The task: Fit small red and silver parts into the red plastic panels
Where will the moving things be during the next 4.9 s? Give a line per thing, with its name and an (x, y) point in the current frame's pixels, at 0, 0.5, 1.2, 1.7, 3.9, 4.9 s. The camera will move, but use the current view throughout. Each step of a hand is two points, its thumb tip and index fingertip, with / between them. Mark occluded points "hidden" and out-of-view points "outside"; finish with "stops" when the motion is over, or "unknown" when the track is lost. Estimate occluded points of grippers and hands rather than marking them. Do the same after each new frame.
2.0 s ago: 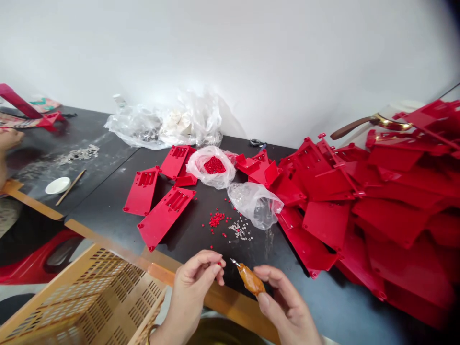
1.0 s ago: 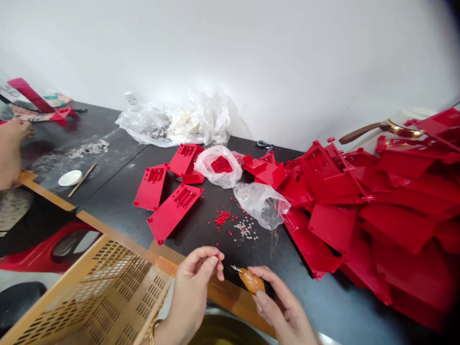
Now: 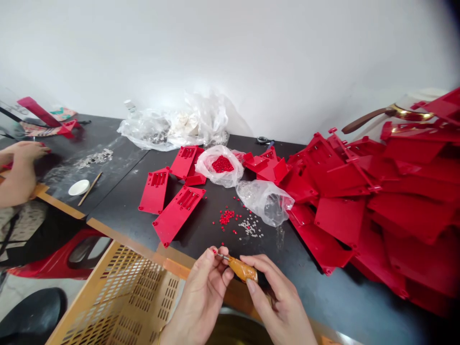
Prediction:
wooden-handled screwdriver: (241, 269) (241, 269) (243, 262) (249, 261) hidden hidden
red plastic panel: (178, 214) (178, 214) (178, 214) (182, 214) (186, 241) (189, 240)
small red cap: (216, 252) (220, 255) (230, 246) (236, 246) hidden (213, 245)
left hand: (213, 248)/(216, 249) (218, 251)/(220, 253) (194, 227)/(199, 219) (187, 217)/(176, 193) (177, 241)/(173, 227) (214, 245)/(218, 246)
right hand: (250, 277)/(240, 263) (250, 280)/(241, 265) (249, 268)/(239, 256) (255, 269)/(245, 256) unknown

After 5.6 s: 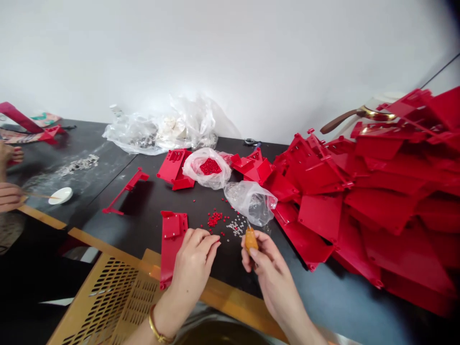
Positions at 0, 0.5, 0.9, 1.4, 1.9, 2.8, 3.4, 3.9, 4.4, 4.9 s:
wooden-handled screwdriver: (250, 240) (263, 258) (258, 260) (249, 257) (251, 255) (255, 257) (254, 260) (263, 258) (260, 260) (255, 263)
small red cap: hidden hidden hidden hidden hidden hidden (241, 246) (252, 243) (249, 246) (242, 249)
left hand: (218, 244)/(223, 241) (231, 240)/(236, 237) (231, 240)/(238, 233) (231, 239)/(233, 234) (232, 234)/(234, 231) (237, 239)/(239, 234) (240, 249)/(241, 238) (232, 239)/(236, 240) (237, 236)/(237, 239) (239, 247)/(236, 253)
right hand: (250, 247)/(249, 241) (263, 264)/(260, 259) (261, 264)/(254, 257) (252, 264)/(243, 255) (257, 261)/(248, 252) (258, 264)/(250, 257) (259, 265)/(251, 257) (265, 262)/(257, 255) (264, 265)/(255, 256) (260, 271)/(252, 261)

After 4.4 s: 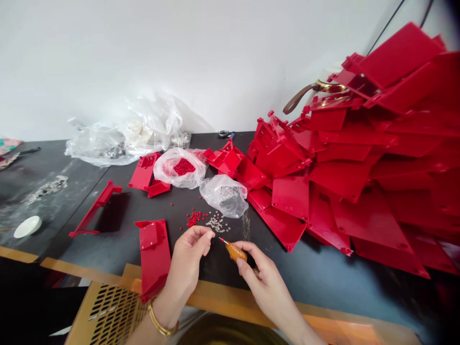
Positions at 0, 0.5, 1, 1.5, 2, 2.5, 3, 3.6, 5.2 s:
wooden-handled screwdriver: (235, 252) (228, 257) (219, 265) (212, 265) (199, 262) (172, 269) (167, 273) (153, 272) (178, 263)
red plastic panel: (155, 256) (155, 256) (155, 256) (155, 256) (155, 257) (127, 280) (123, 291) (125, 287) (86, 269)
small red cap: (224, 241) (213, 246) (207, 257) (203, 256) (188, 253) (155, 263) hidden hidden hidden
left hand: (211, 233)/(212, 236) (209, 244)/(207, 251) (197, 264)/(203, 261) (134, 253)/(119, 243) (155, 254)/(142, 237) (134, 266)/(147, 256) (133, 280)/(147, 259) (135, 276)/(150, 261) (75, 264)/(87, 251)
right hand: (238, 257)/(231, 249) (233, 264)/(224, 255) (221, 269)/(214, 261) (212, 271)/(207, 259) (197, 270)/(196, 258) (172, 273)/(169, 266) (170, 277)/(162, 272) (169, 277)/(154, 270) (179, 269)/(183, 278)

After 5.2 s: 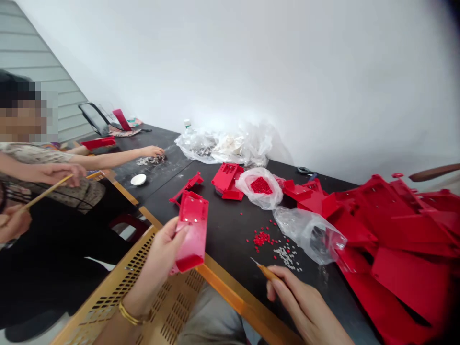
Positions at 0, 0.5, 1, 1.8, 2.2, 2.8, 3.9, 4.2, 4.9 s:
wooden-handled screwdriver: (267, 273) (307, 307) (336, 314) (342, 323) (342, 323) (342, 325) (332, 321) (329, 322) (317, 313)
red plastic panel: (191, 232) (159, 187) (185, 193) hidden hidden hidden hidden hidden hidden
small red cap: hidden hidden hidden hidden hidden hidden hidden (301, 285) (308, 294)
left hand: (189, 224)/(190, 218) (162, 184)/(163, 184) (240, 240)/(239, 239) (297, 287)/(305, 286) (293, 281)/(300, 281) (291, 269)/(295, 275) (307, 282)/(303, 284) (304, 286)/(298, 286) (304, 293)/(302, 273)
right hand: (273, 279)/(267, 290) (313, 313)/(299, 316) (336, 320)/(328, 309) (339, 327)/(333, 311) (341, 329)/(333, 312) (342, 330)/(333, 313) (327, 326)/(323, 306) (324, 330)/(318, 307) (318, 321)/(304, 301)

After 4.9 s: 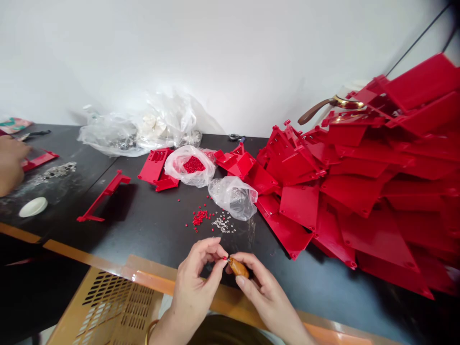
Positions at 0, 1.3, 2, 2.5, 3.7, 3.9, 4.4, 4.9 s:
wooden-handled screwdriver: (238, 267) (240, 273) (243, 268) (245, 267) (233, 262) (244, 265) (249, 263) (235, 256)
small red cap: (225, 258) hidden (221, 258) (222, 256) (220, 250) (231, 252) (235, 250) (220, 245)
left hand: (223, 258)/(220, 242) (229, 271)/(234, 273) (217, 258)/(223, 261) (218, 257)/(221, 260) (217, 251)/(217, 247) (217, 253)/(218, 247) (212, 239)/(216, 242) (215, 239)/(216, 242)
right hand: (237, 275)/(230, 261) (243, 278)/(229, 267) (244, 276)/(233, 261) (247, 275)/(236, 259) (233, 268)/(225, 253) (243, 271)/(238, 255) (249, 269)/(243, 255) (235, 262)/(228, 249)

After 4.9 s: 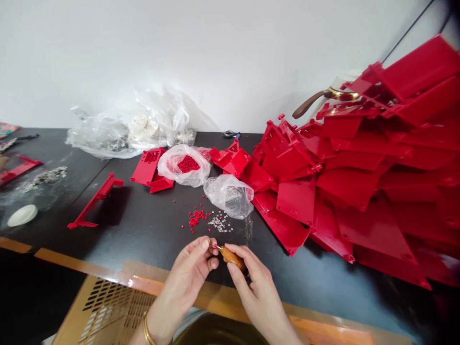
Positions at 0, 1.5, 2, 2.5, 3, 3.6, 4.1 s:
wooden-handled screwdriver: (231, 257) (234, 263) (224, 264) (208, 266) (186, 262) (184, 266) (184, 267)
red plastic panel: (147, 167) (147, 167) (147, 166) (107, 242) (149, 270) (162, 275) (160, 289)
small red cap: (216, 246) (220, 253) (209, 254) (190, 255) (163, 253) hidden hidden
left hand: (210, 241)/(212, 243) (139, 170)/(139, 166) (145, 155)/(143, 155) (81, 221)/(138, 203) (137, 238)/(174, 245) (157, 245)/(182, 253) (164, 252)/(179, 280)

